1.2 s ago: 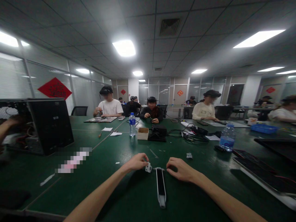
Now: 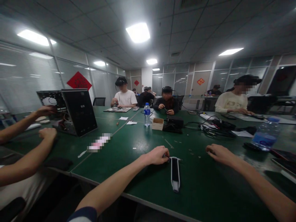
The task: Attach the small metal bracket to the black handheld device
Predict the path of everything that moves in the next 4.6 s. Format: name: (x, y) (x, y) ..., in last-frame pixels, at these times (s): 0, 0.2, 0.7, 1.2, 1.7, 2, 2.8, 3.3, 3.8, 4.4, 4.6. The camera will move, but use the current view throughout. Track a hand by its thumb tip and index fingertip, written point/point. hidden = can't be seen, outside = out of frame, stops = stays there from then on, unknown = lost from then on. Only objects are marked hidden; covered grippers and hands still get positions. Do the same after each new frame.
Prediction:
small metal bracket: hidden hidden (211, 149) (193, 151) (186, 158) (187, 154) (184, 159) (182, 161) stops
right hand: (209, 153)/(207, 153) (211, 153)/(209, 155) (214, 151)/(210, 151) (193, 150)/(192, 151) (186, 156)/(185, 155) (188, 154)/(184, 146) (184, 158)/(185, 157) (182, 160)/(179, 159) (196, 149)/(193, 149) (193, 153)/(191, 154) (192, 153)/(191, 154)

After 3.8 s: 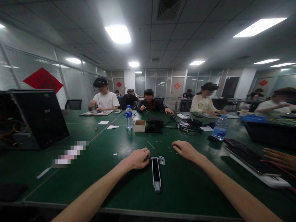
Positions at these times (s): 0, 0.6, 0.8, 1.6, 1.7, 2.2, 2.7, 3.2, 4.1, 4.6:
left hand: (149, 161)/(149, 159) (148, 161)/(149, 160) (148, 161)/(148, 159) (147, 161)/(149, 160) (147, 161)/(149, 160) (147, 161)/(149, 160) (148, 161)/(149, 160) (148, 161)/(149, 160) (150, 160)/(150, 159) (153, 156)/(153, 154)
right hand: (174, 147)/(172, 148) (172, 152)/(170, 153) (171, 151)/(170, 153) (162, 159)/(160, 161) (161, 158)/(160, 160) (161, 159)/(160, 160) (161, 159)/(159, 160) (166, 153)/(165, 151) (171, 150)/(169, 151) (160, 152)/(158, 151)

